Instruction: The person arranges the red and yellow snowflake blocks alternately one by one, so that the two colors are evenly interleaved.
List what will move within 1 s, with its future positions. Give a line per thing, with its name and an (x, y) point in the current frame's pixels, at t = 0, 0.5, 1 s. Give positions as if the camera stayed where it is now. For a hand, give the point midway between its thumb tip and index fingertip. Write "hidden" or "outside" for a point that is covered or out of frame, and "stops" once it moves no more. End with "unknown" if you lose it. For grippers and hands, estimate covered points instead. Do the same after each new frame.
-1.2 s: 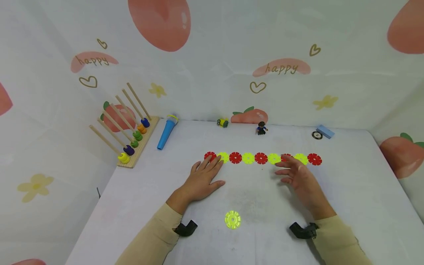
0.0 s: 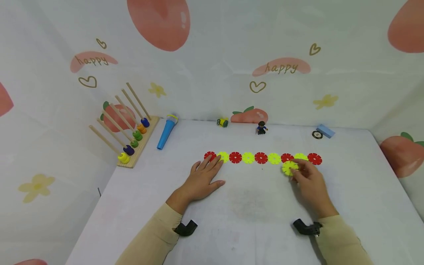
yellow snowflake block: (290, 169) (331, 159) (328, 159)
right hand: (292, 165) (341, 159) (327, 163)

